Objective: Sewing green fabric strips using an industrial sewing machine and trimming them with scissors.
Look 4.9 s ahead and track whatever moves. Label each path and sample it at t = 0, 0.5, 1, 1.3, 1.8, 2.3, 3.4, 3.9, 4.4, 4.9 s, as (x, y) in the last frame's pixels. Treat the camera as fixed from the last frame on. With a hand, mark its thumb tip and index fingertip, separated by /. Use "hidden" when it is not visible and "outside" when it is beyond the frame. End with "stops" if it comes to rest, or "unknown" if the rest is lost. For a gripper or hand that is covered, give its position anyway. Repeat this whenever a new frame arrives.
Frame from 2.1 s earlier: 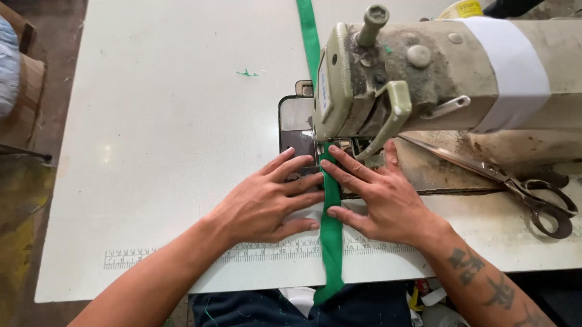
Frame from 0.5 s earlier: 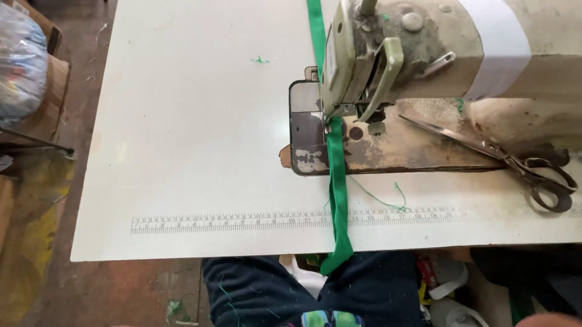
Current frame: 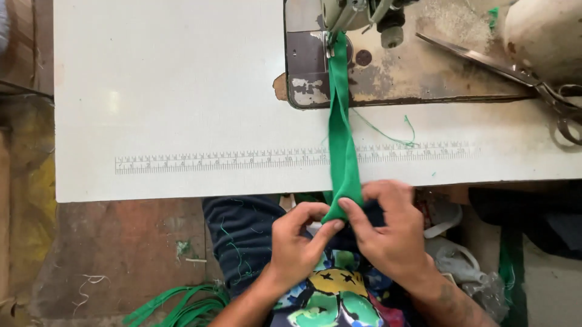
long green fabric strip: (343, 154) (344, 160) (341, 149) (339, 139) (339, 120) (337, 111) (338, 133) (342, 159) (341, 148) (342, 146)
left hand: (340, 222)/(334, 214) (341, 227)/(339, 210) (334, 167)/(346, 136) (327, 170)/(337, 145) (324, 170)/(335, 145) (324, 169)/(334, 146) (323, 131)/(322, 96) (335, 210)/(332, 199) (337, 212)/(330, 219) (327, 162)/(337, 135)
right hand: (346, 204)/(358, 201) (352, 215)/(337, 182) (349, 217)/(337, 178) (335, 222)/(324, 216) (336, 155)/(334, 99) (337, 163)/(329, 109) (363, 209)/(391, 177) (345, 193)/(356, 158) (349, 204)/(333, 166) (348, 257)/(327, 227)

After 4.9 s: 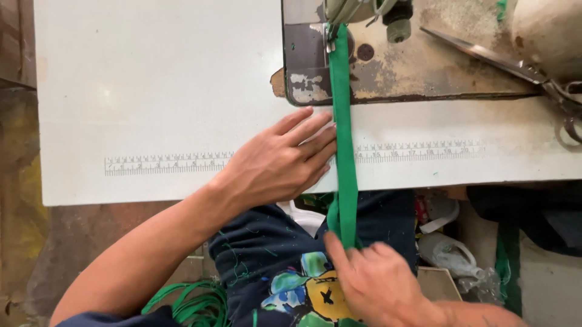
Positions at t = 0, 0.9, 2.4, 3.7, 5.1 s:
long green fabric strip: (346, 150) (344, 130) (342, 149) (348, 150) (344, 123)
left hand: (330, 168)/(341, 139) (326, 169)/(342, 140) (339, 222)/(330, 221) (332, 172)/(341, 145) (328, 156)/(335, 136)
right hand: (351, 264)/(329, 233) (341, 158)/(336, 109) (360, 215)/(377, 200) (350, 207)/(334, 167) (349, 159)/(340, 112)

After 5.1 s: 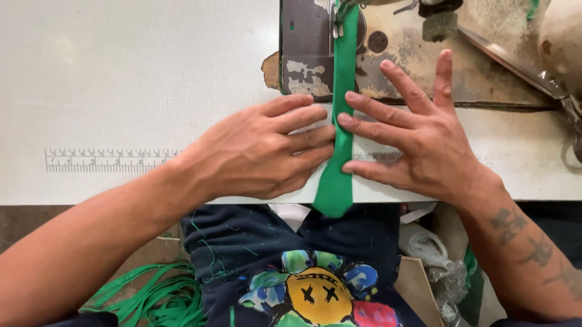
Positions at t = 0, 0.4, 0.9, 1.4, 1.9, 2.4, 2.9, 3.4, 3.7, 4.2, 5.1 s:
long green fabric strip: (343, 132) (341, 116) (351, 139) (347, 166) (341, 150) (341, 141) (344, 135) (342, 114) (340, 114) (335, 159) (342, 153)
left hand: (322, 169)/(331, 145) (319, 126)/(333, 104) (370, 236)/(341, 240) (336, 207)/(326, 190) (317, 203)/(316, 205) (323, 171)/(336, 142) (323, 189)/(331, 162) (321, 138)/(334, 110) (320, 118)/(334, 84) (323, 222)/(314, 192) (336, 206)/(332, 184)
right hand: (344, 170)/(339, 118) (348, 125)/(343, 73) (358, 189)/(377, 150) (357, 198)/(370, 163) (341, 203)/(328, 162) (350, 180)/(364, 142) (332, 186)/(338, 126) (339, 141)/(337, 76) (342, 112)/(339, 52) (363, 197)/(382, 184) (353, 202)/(342, 160)

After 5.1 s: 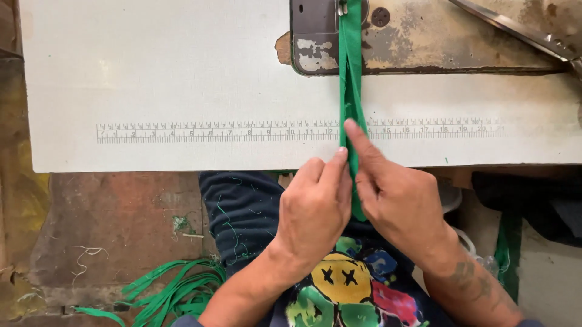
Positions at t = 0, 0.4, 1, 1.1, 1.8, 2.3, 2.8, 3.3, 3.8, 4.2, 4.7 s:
long green fabric strip: (351, 118) (350, 119) (347, 109) (350, 108) (352, 101) (351, 93) (357, 120) (360, 125) (354, 117) (354, 118) (352, 112)
left hand: (347, 168)/(343, 148) (333, 144)/(340, 127) (333, 139)/(340, 117) (331, 142)/(343, 117) (332, 119)/(343, 97) (334, 89)/(346, 61) (357, 202)/(329, 214) (348, 161)/(345, 146) (343, 173)/(351, 166) (339, 145)/(352, 117) (340, 144)/(347, 120)
right hand: (365, 169)/(351, 126) (353, 174)/(339, 132) (342, 131)/(342, 72) (349, 135)/(346, 77) (355, 113)/(342, 65) (360, 77)/(346, 33) (355, 158)/(375, 117) (370, 152)/(384, 120) (365, 172)/(343, 129) (355, 178)/(341, 140) (354, 129)/(375, 69)

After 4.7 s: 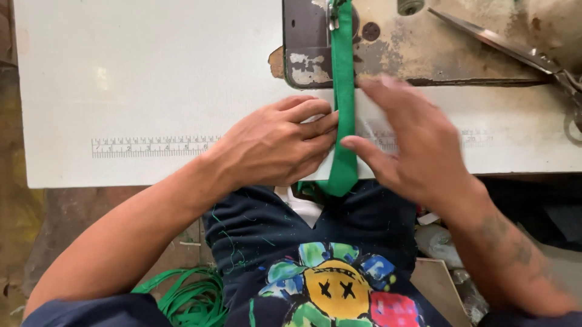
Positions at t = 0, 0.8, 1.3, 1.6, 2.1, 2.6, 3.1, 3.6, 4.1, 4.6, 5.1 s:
long green fabric strip: (346, 123) (347, 111) (349, 115) (349, 115) (347, 180) (353, 143) (350, 137) (349, 131) (347, 134) (347, 124) (345, 113)
left hand: (333, 157)/(339, 133) (317, 123)/(338, 99) (324, 129)/(324, 105) (324, 206)/(307, 165) (374, 321)/(337, 326) (338, 184)/(327, 166) (337, 188)/(340, 180) (330, 186)/(334, 188) (332, 156)/(344, 120) (328, 150)/(341, 118) (319, 156)/(341, 129)
right hand: (346, 142)/(365, 85) (340, 125)/(332, 61) (357, 100)/(361, 31) (463, 41)/(500, 5) (372, 186)/(391, 144) (379, 167)/(371, 168) (364, 188)/(350, 151) (349, 185)/(334, 148) (358, 187)/(351, 162) (339, 146)/(335, 85) (333, 157)/(333, 87)

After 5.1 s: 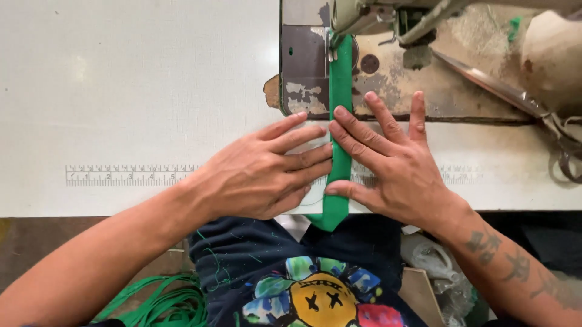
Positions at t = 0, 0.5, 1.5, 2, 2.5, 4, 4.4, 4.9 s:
long green fabric strip: (340, 145) (340, 129) (339, 176) (340, 165) (342, 159) (340, 146) (341, 133) (344, 146)
left hand: (313, 194)/(335, 165) (314, 138)/(331, 113) (381, 308)/(347, 293) (332, 228)/(332, 212) (335, 193)/(339, 162) (315, 188)/(332, 154) (321, 143)/(334, 114) (301, 225)/(302, 224)
right hand: (326, 192)/(329, 124) (329, 142)/(331, 76) (348, 196)/(361, 182) (352, 205)/(345, 168) (343, 209)/(331, 175) (322, 182)/(328, 114) (330, 143)/(333, 73) (338, 191)/(364, 176)

